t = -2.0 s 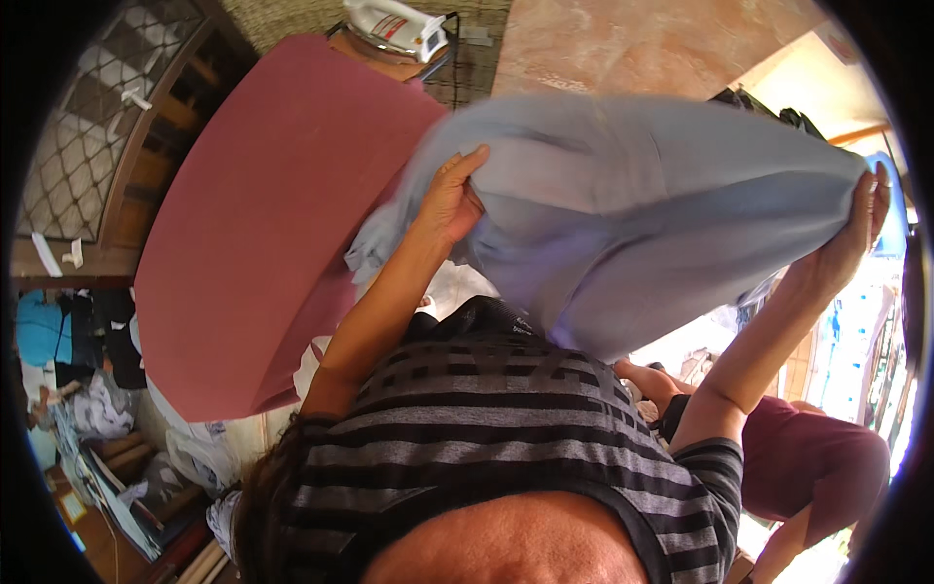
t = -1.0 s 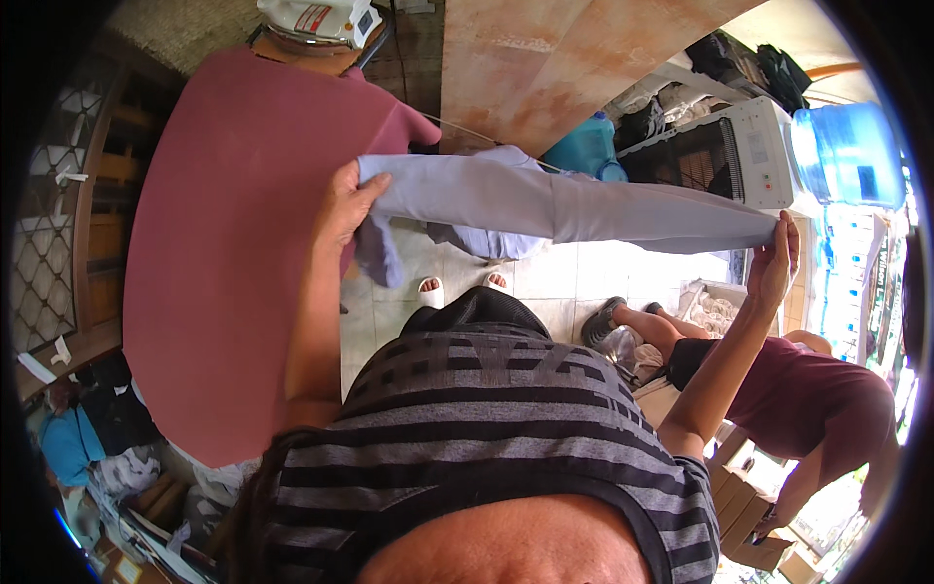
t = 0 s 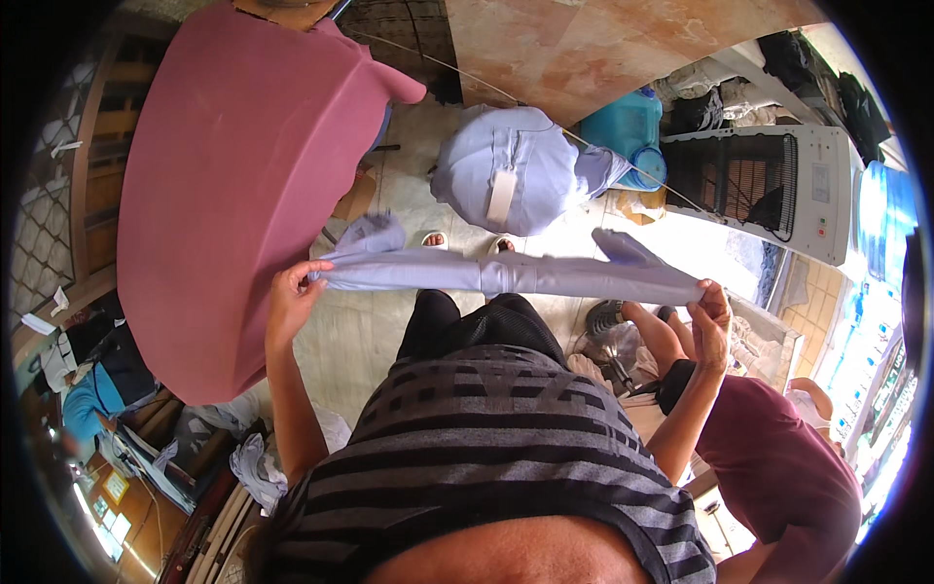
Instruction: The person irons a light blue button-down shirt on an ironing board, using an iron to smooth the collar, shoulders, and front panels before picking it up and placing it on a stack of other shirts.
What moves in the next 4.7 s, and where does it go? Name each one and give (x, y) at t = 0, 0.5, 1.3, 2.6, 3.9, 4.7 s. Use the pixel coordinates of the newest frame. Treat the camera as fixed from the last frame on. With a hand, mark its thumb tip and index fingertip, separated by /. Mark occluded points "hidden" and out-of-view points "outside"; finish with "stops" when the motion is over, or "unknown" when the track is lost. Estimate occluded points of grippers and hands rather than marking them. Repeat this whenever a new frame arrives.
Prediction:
light blue button-down shirt: (496, 274) (514, 152) (511, 185) (512, 179) stops
left hand: (323, 283)/(328, 266) (299, 174)/(302, 162) (378, 227)/(384, 220) (436, 242)/(428, 238) (502, 241)/(486, 239) (446, 286)/(437, 279)
right hand: (689, 304)/(697, 284) (759, 198)/(754, 189) (642, 253)/(641, 252) (604, 238)/(604, 231) (510, 128)/(511, 125) (525, 124)/(522, 123)

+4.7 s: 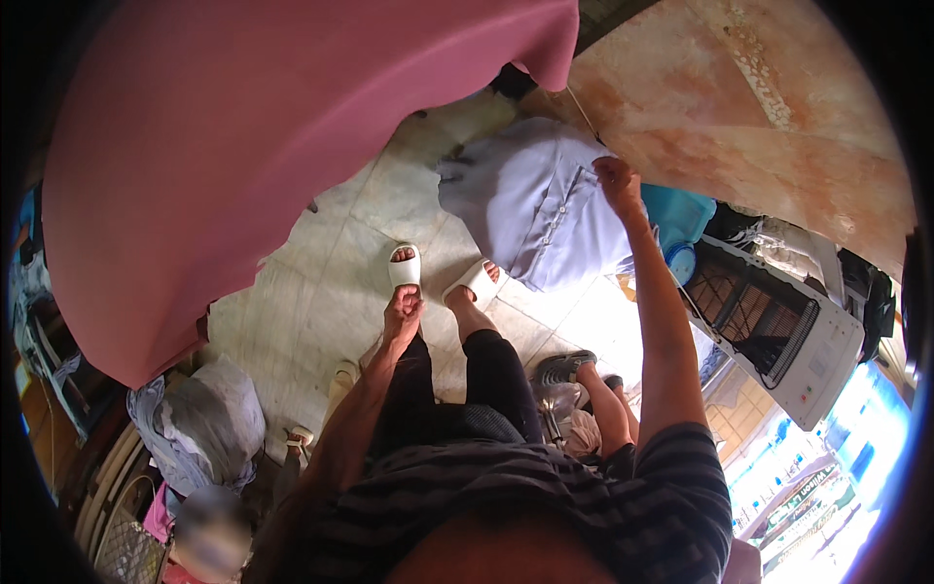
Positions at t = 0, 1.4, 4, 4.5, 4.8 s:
light blue button-down shirt: hidden (95, 282) hidden (195, 114) (180, 114)
left hand: (424, 300)/(415, 288) (121, 315)/(120, 314) unknown
right hand: (595, 166)/(591, 162) (60, 275)/(58, 276) unknown

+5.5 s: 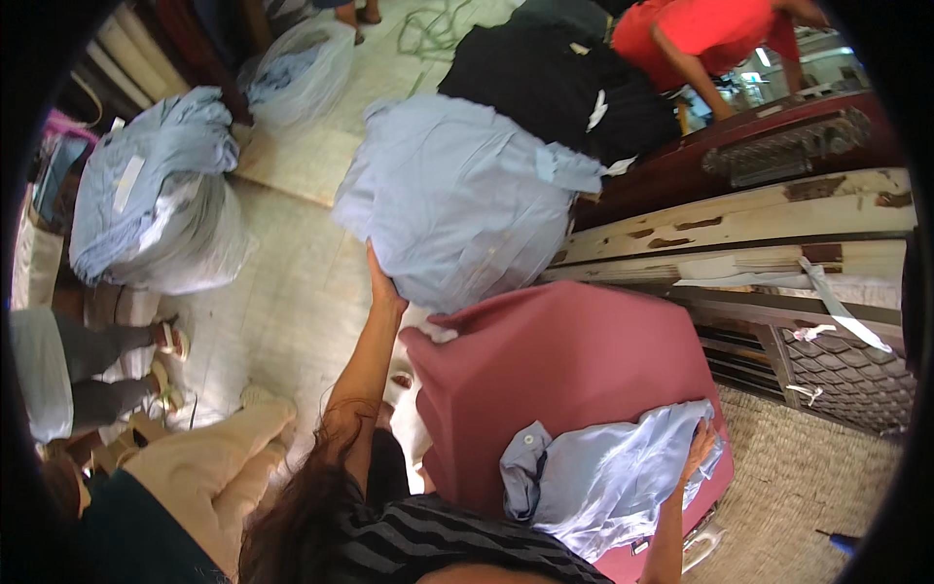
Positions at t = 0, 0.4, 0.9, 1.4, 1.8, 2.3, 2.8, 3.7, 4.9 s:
light blue button-down shirt: (613, 479) (609, 475) (605, 470) (591, 442) (582, 430) (585, 425) (588, 433) (606, 467) (632, 449)
pile of light blue shirts: (455, 201) (462, 214) (466, 216) (489, 238) stops
left hand: (370, 241)/(392, 234) (387, 263)/(413, 243) (399, 269)/(418, 265) (368, 277)/(368, 249) unknown
right hand: (681, 428)/(701, 413) (681, 435)/(701, 421) (681, 432)/(699, 416) (670, 413)/(689, 397) (672, 395)/(691, 382) (670, 387)/(690, 374) (673, 398)/(690, 385) (717, 422)/(717, 417) (654, 505)/(662, 500)

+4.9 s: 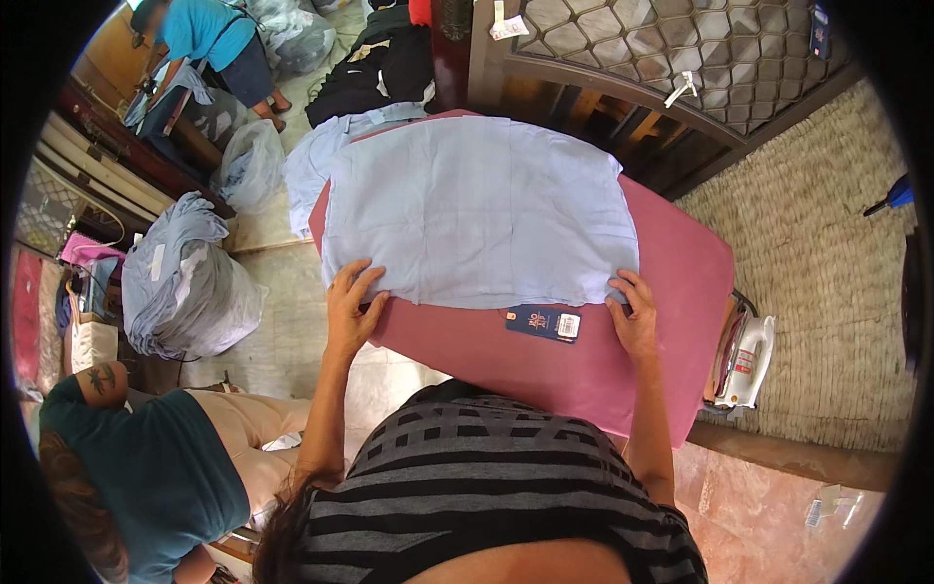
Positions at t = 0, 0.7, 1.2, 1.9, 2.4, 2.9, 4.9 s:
light blue button-down shirt: (479, 216) (468, 212) (477, 208) (500, 208) (479, 207) (461, 219) (241, 92)
left hand: (387, 299)/(379, 270) (430, 289)/(430, 274) (426, 277)/(420, 268) (368, 219)/(372, 219) (364, 201)/(370, 201) (477, 266)/(468, 235) outside
right hand: (614, 296)/(614, 283) (655, 246)/(645, 244) (653, 195)/(655, 184) (668, 235)/(653, 215) (699, 227)/(679, 202) (705, 160)/(672, 129) (789, 8)/(778, 10)

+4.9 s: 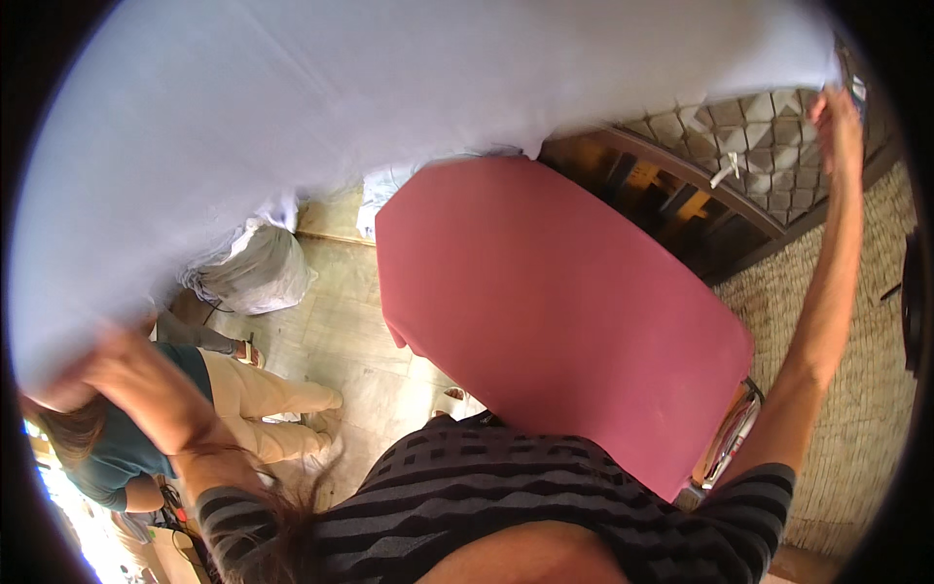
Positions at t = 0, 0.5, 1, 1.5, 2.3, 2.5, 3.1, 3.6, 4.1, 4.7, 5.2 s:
light blue button-down shirt: (379, 88) (580, 294) (597, 325) (557, 300) (540, 284) (550, 286) (553, 282) (572, 300) (607, 337) (641, 344) (643, 342)
left hand: (206, 410)/(248, 362) (579, 458)/(580, 459) (611, 451)/(631, 437) (464, 280)/(459, 245) (443, 208)/(431, 208) (469, 184)/(459, 173) (512, 161)/(511, 151) (506, 199)/(505, 170) (703, 351)/(712, 350) (712, 359)/(711, 360) (721, 356)/(723, 357)
right hand: (836, 91)/(827, 94) (746, 258)/(753, 251) (739, 299)/(747, 288) (689, 383)/(710, 361) (694, 387)/(714, 366) (693, 388)/(714, 368) (693, 391)/(715, 371) (685, 384)/(708, 361) (679, 424)/(682, 423) (682, 416)/(689, 415) (698, 391)/(699, 392)

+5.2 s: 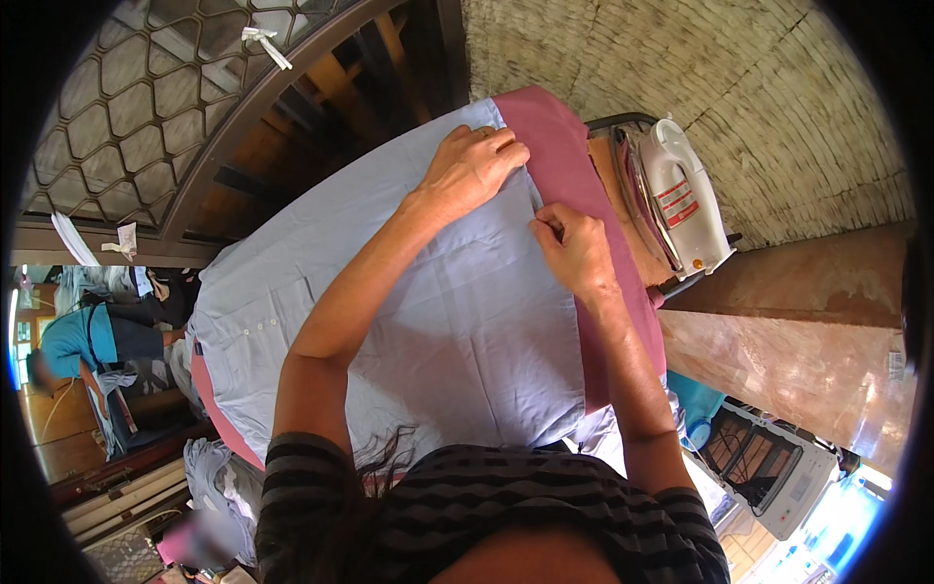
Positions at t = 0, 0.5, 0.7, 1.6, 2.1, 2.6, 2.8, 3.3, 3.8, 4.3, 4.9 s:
light blue button-down shirt: (409, 299) (402, 300) (382, 324) (371, 331) (364, 322) (381, 314) (379, 318) (393, 323) (390, 311) stops
left hand: (511, 162)/(513, 161) (513, 234)/(507, 193) (519, 252)/(504, 200) (296, 405)/(267, 398) (239, 405)/(224, 396) (213, 297)/(209, 305) (205, 297)/(200, 294) (255, 326)/(232, 307) (496, 245)/(486, 210) (508, 246)/(483, 196) (513, 244)/(485, 192)
right hand: (538, 224)/(542, 218) (545, 222)/(544, 200) (540, 209)/(525, 189) (542, 187)/(529, 168) (559, 181)/(548, 162) (568, 190)/(553, 170) (569, 195)/(554, 176) (558, 198)/(541, 180) (556, 225)/(526, 184) (552, 234)/(526, 186) (674, 186)/(692, 155)

